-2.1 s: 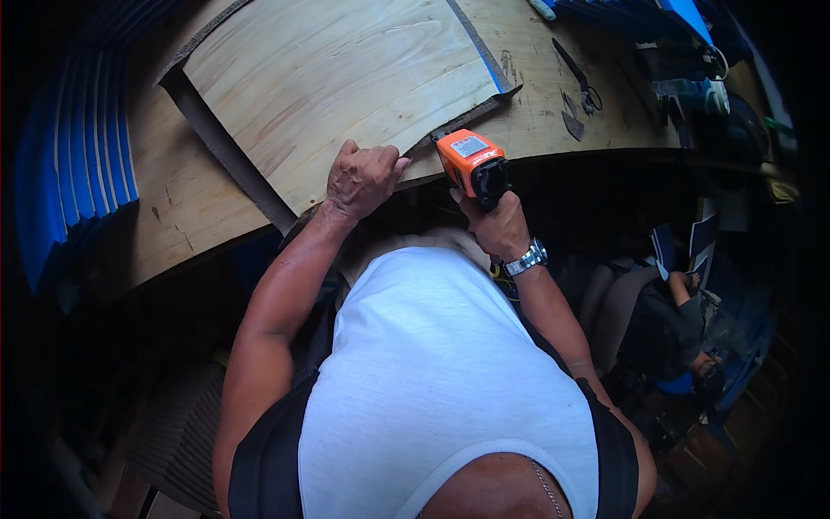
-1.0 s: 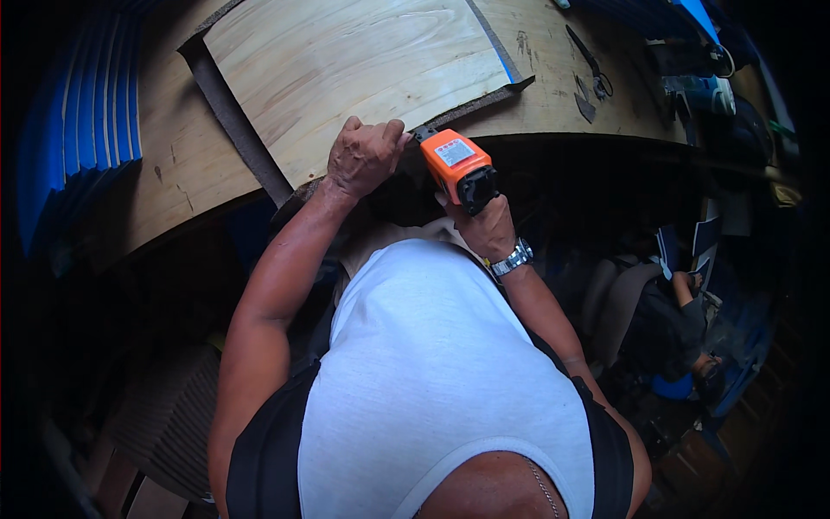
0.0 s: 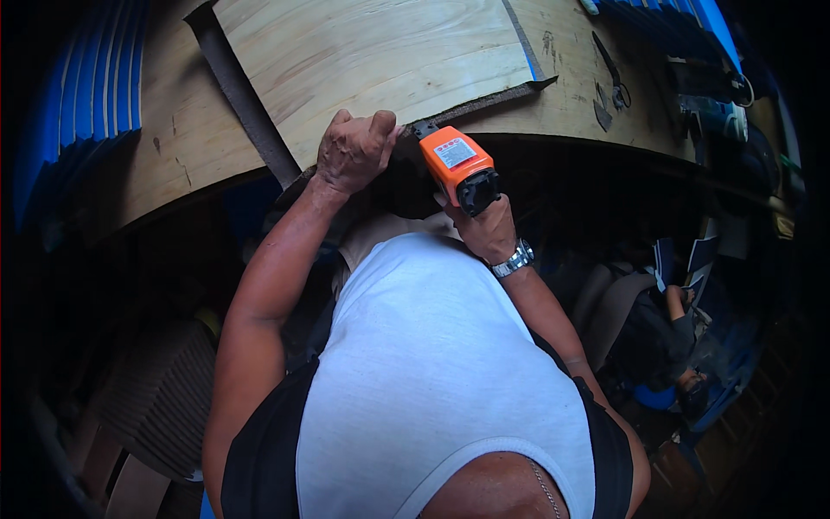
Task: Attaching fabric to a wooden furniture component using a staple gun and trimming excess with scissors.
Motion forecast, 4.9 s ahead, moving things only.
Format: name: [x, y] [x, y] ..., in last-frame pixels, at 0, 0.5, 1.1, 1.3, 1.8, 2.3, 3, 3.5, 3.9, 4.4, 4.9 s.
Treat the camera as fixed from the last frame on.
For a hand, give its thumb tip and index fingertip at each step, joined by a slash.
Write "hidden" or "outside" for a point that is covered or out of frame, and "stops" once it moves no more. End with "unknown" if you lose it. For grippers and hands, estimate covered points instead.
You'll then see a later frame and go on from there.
orange pneumatic staple gun: [459, 166] [492, 120] [481, 136] [490, 137] [471, 129] [460, 137] [456, 130] [445, 136] [438, 145] [425, 151] [395, 161]
plywood panel with blue foam and brown fabric: [367, 52] [389, 21] [394, 21] [393, 24] [393, 29] [385, 28] [388, 24] [389, 24] [390, 25] [389, 24] [384, 21]
left hand: [398, 132]/[386, 128] [421, 113]/[396, 107] [410, 102]/[390, 106] [412, 102]/[388, 106] [410, 98]/[395, 93] [385, 124]/[367, 123] [383, 114]/[373, 110] [378, 108]/[364, 104] [370, 118]/[360, 114] [367, 109]/[368, 101] [350, 100]/[355, 93]
right hand: [444, 201]/[450, 189] [476, 149]/[476, 144] [460, 169]/[462, 151] [470, 171]/[472, 162] [456, 165]/[460, 156] [447, 168]/[450, 151] [443, 169]/[447, 152] [434, 174]/[439, 161] [428, 178]/[431, 164] [414, 187]/[425, 175] [392, 194]/[399, 179]

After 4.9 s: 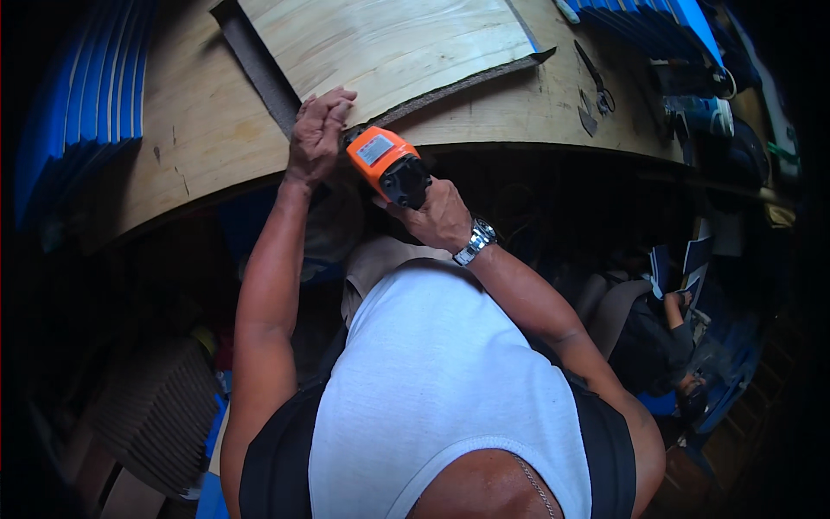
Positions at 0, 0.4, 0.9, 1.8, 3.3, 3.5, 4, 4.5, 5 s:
orange pneumatic staple gun: [388, 166] [518, 198] [631, 171] [619, 101] [634, 106] stops
large metal scissors: [597, 80] [597, 80] [597, 80] [597, 80] [596, 97] [593, 95] [595, 95] [593, 104] [460, 150]
plywood panel with blue foam and brown fabric: [376, 36] [393, 22] [420, 12] [413, 1] [368, 41] [379, 42] [357, 38] [347, 46] [347, 46]
left hand: [344, 112]/[349, 105] [339, 62]/[349, 72] [539, 75]/[527, 46] [517, 94]/[504, 48] [361, 118]/[358, 140] [400, 129]/[408, 145] [408, 153]/[394, 156] [411, 164]/[403, 169] [401, 199]/[398, 200]
right hand: [386, 202]/[392, 187] [516, 227]/[526, 202] [616, 194]/[622, 174] [617, 123]/[626, 105] [601, 126]/[601, 110] [605, 123]/[604, 110] [606, 123]/[603, 109] [601, 109]/[598, 106] [509, 164]/[496, 147]

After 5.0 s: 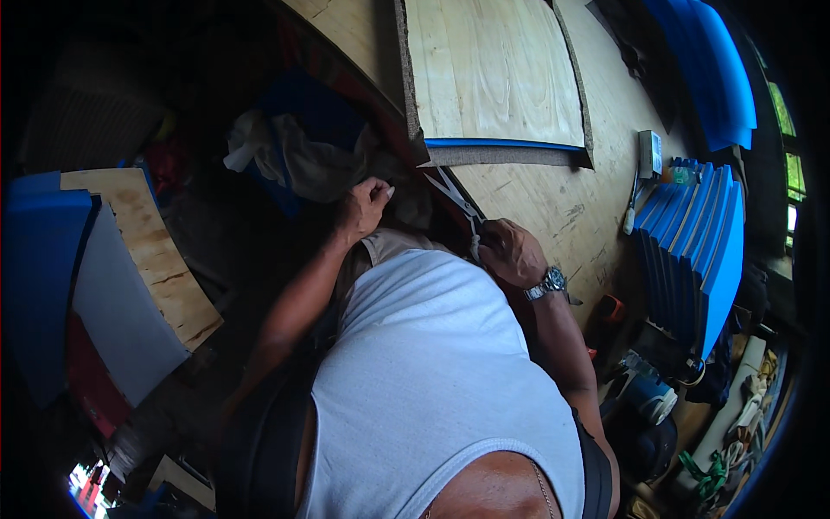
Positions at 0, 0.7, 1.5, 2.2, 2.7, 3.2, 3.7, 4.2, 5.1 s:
orange pneumatic staple gun: [604, 320] [604, 320] [604, 320] [604, 320] [604, 320] [606, 319] [607, 317] [618, 327] [522, 230]
large metal scissors: [463, 206] [446, 193] [451, 197] [512, 270] [504, 241] [554, 268] [576, 272] stops
plywood panel with blue foam and brown fabric: [493, 71] [492, 78] [493, 81] [512, 94] [518, 90] [510, 92] [526, 96] [508, 99] [500, 89]
left hand: [389, 192]/[386, 192] [412, 172]/[406, 174] [424, 179]/[418, 183] [498, 195]/[496, 185] [503, 193]/[493, 184] [501, 175]/[492, 167] [496, 167]/[487, 163] [498, 173]/[491, 167] [503, 177]/[495, 171]
right hand: [482, 249]/[487, 230] [458, 239]/[466, 220] [469, 238]/[471, 229] [517, 312]/[525, 298] [508, 287]/[515, 272] [546, 302]/[552, 295] [593, 327]/[608, 331] [591, 339]/[595, 341] [496, 264]/[501, 258]

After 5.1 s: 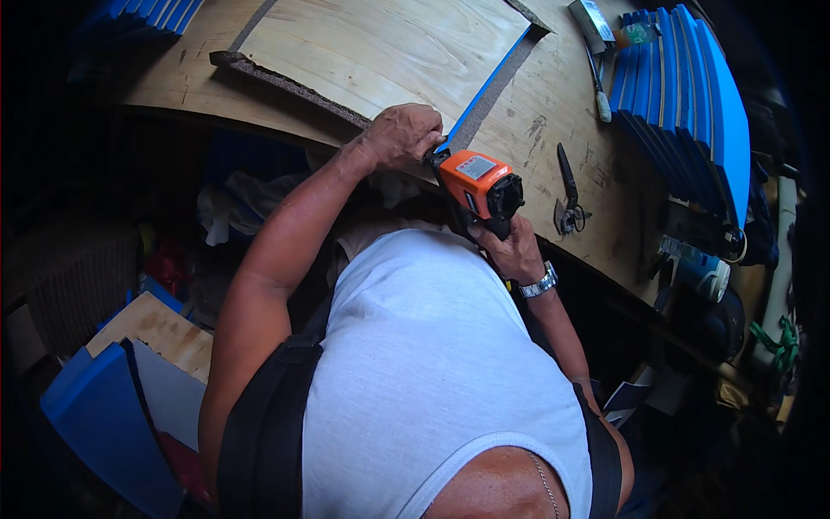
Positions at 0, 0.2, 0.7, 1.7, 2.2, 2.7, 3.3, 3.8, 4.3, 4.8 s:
orange pneumatic staple gun: [480, 187] [466, 184] [597, 196] [612, 214] stops
large metal scissors: [569, 189] [569, 189] [569, 189] [567, 192] [533, 204] [463, 165] [496, 209] [540, 196] [506, 222] [467, 223]
plywood panel with blue foam and brown fabric: [383, 54] [386, 54] [394, 43] [389, 51] [387, 51] [390, 48] [390, 46] [396, 39] [346, 69] [352, 74]
small brown fabric scrap: hidden hidden hidden hidden hidden hidden [438, 127] [439, 130] [254, 171] [254, 171]
left hand: [440, 136]/[430, 133] [437, 138]/[428, 136] [429, 132]/[421, 130] [430, 133]/[421, 132] [437, 137]/[435, 134] [444, 142]/[439, 138] [448, 108]/[440, 115] [429, 154]/[432, 152] [348, 163]/[338, 177] [436, 148]/[430, 157]
right hand: [474, 230]/[478, 218] [465, 230]/[475, 212] [594, 228]/[611, 211] [570, 224]/[573, 212] [535, 239]/[536, 228] [488, 200]/[494, 176] [511, 241]/[511, 232] [527, 220]/[522, 214] [508, 250]/[496, 248] [480, 251]/[461, 253]

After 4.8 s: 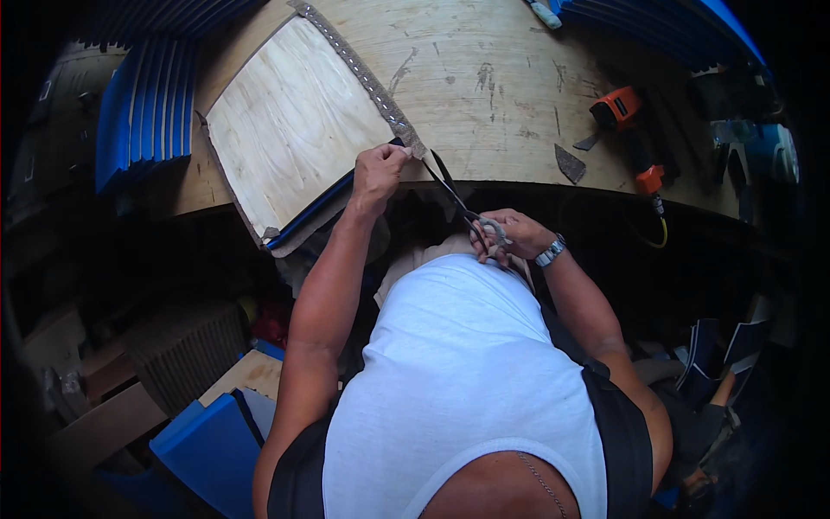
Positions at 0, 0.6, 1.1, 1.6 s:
large metal scissors: [459, 205] [436, 197] [431, 193] [441, 200]
right hand: [487, 227]/[476, 236] [448, 223]/[445, 224] [439, 224]/[438, 226] [462, 233]/[463, 235]

